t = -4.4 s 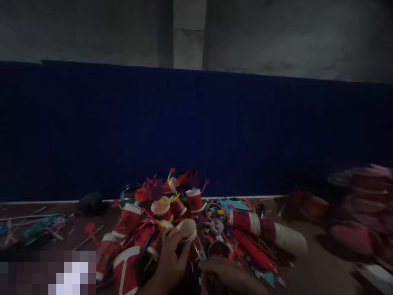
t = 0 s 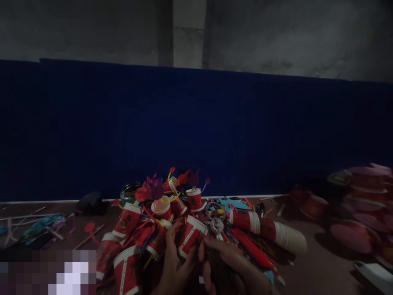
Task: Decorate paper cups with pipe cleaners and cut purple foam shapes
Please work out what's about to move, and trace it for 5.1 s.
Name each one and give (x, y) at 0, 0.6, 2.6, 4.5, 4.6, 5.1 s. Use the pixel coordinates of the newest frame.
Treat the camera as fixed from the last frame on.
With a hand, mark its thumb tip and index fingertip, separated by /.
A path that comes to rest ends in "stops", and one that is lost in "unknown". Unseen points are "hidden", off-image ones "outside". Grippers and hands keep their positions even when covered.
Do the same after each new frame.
red paper cup with white rim: (192, 237) (194, 229) (192, 236) (177, 224) (177, 224) (180, 224)
metal scissors with dark handles: hidden (219, 257) (219, 263) (203, 249) (203, 249) (212, 241)
left hand: (192, 245)/(180, 222) (196, 247)/(179, 216) (194, 248)/(183, 220) (175, 220)/(184, 218) (176, 220)/(183, 218) (177, 223)/(183, 219)

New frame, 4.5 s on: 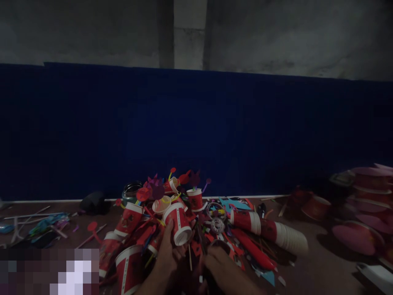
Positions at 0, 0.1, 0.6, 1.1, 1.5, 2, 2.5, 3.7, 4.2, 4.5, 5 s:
red paper cup with white rim: (178, 224) (178, 224) (181, 224) (178, 221) (181, 224) (182, 227) (181, 228) (186, 227) (184, 228) stops
metal scissors with dark handles: (203, 248) (203, 248) (212, 241) (209, 246) (205, 256) (201, 259) (197, 258) (204, 255) stops
left hand: (176, 220)/(185, 218) (176, 220)/(183, 218) (178, 222)/(184, 219) (176, 219)/(189, 221) (180, 221)/(189, 221) (180, 224)/(191, 223) (175, 228)/(182, 225) (185, 233)/(183, 223) (181, 228)/(194, 231) (187, 228)/(201, 237) (184, 226)/(197, 231)
right hand: (203, 270)/(199, 275) (205, 268)/(200, 272) (206, 258)/(201, 242) (198, 246)/(195, 261) (195, 267)/(193, 286) (191, 268)/(194, 293) (192, 263)/(194, 283) (196, 248)/(196, 273) (195, 255)/(195, 278) (195, 248)/(194, 274) (197, 252)/(200, 272)

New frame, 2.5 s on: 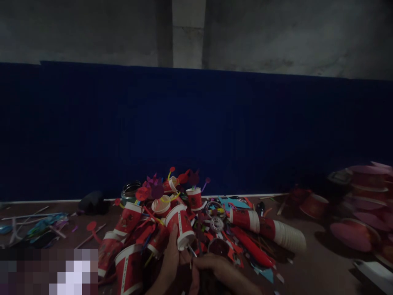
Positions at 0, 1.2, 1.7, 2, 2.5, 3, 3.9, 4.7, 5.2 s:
red paper cup with white rim: (181, 227) (185, 226) (183, 227) (183, 225) (182, 228) (183, 226) (185, 234) (201, 250) (197, 246)
metal scissors with dark handles: (196, 256) (204, 253) (201, 251) (203, 253) (202, 252) (202, 249) hidden (218, 232) (218, 236)
left hand: (174, 227)/(182, 224) (184, 232)/(182, 222) (180, 227)/(193, 230) (186, 227)/(200, 236) (183, 225)/(196, 230) (184, 226)/(201, 234) (197, 243)/(183, 226) (208, 267)/(199, 235) (209, 259)/(196, 231)
right hand: (191, 261)/(193, 281) (195, 246)/(195, 271) (194, 254)/(194, 276) (194, 247)/(194, 272) (197, 251)/(200, 271) (194, 248)/(198, 271) unknown

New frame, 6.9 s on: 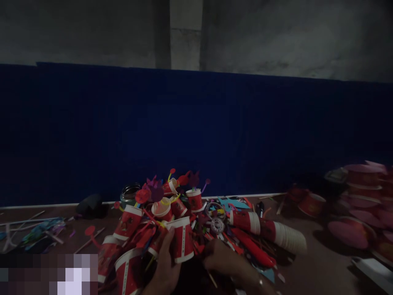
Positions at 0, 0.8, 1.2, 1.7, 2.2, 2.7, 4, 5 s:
red paper cup with white rim: (182, 239) (185, 245) (187, 248) (188, 244) (192, 239) (191, 239) (190, 237) (188, 235)
long thin wooden stick: (211, 276) (248, 249) (249, 251) (221, 268) (212, 272) (209, 270) (203, 260) (208, 265)
left hand: (181, 246)/(172, 231) (178, 233)/(188, 239) (181, 235)/(188, 229) (184, 238)/(186, 226) (196, 251)/(185, 224) (196, 251)/(186, 225) (193, 249)/(186, 225) (193, 244)/(185, 224)
right hand: (208, 266)/(204, 265) (208, 239)/(207, 243) (206, 242)/(205, 246) (210, 238)/(206, 260) (204, 261)/(203, 279) (201, 260)/(200, 277) (193, 250)/(197, 268) (199, 244)/(196, 263)

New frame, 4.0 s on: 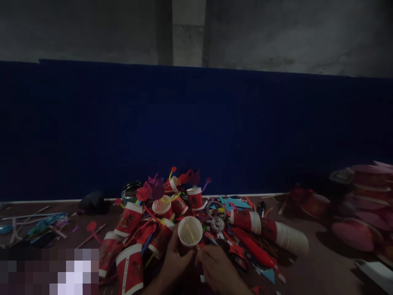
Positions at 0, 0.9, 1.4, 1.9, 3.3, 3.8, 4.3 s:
red paper cup with white rim: (190, 235) (188, 233) (184, 229) (188, 234) (203, 250) stops
metal scissors with dark handles: hidden hidden (218, 253) (218, 245) (215, 248) hidden hidden
long thin wooden stick: (203, 258) (207, 263) (212, 274) hidden hidden hidden hidden
left hand: (193, 247)/(186, 223) (193, 242)/(186, 222) (191, 237)/(180, 220) (193, 243)/(184, 225) (206, 266)/(200, 232) stops
right hand: (193, 248)/(197, 266) (199, 242)/(195, 261) (226, 292)/outside (225, 251)/(215, 241) (219, 254)/(217, 254) unknown

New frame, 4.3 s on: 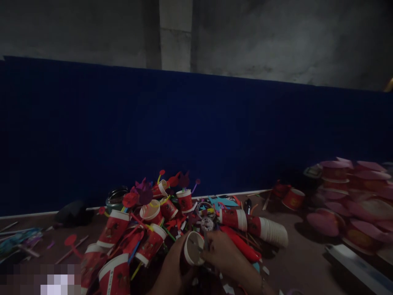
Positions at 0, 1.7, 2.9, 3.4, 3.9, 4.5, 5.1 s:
red paper cup with white rim: (193, 250) (179, 240) (174, 240) (173, 237) (173, 238) (178, 240) (178, 240)
left hand: (196, 265)/(191, 235) (186, 249)/(173, 229) (178, 241)/(170, 228) (179, 241)/(170, 227) (178, 243)/(170, 228) (185, 252)/(174, 230) (185, 249)/(172, 227)

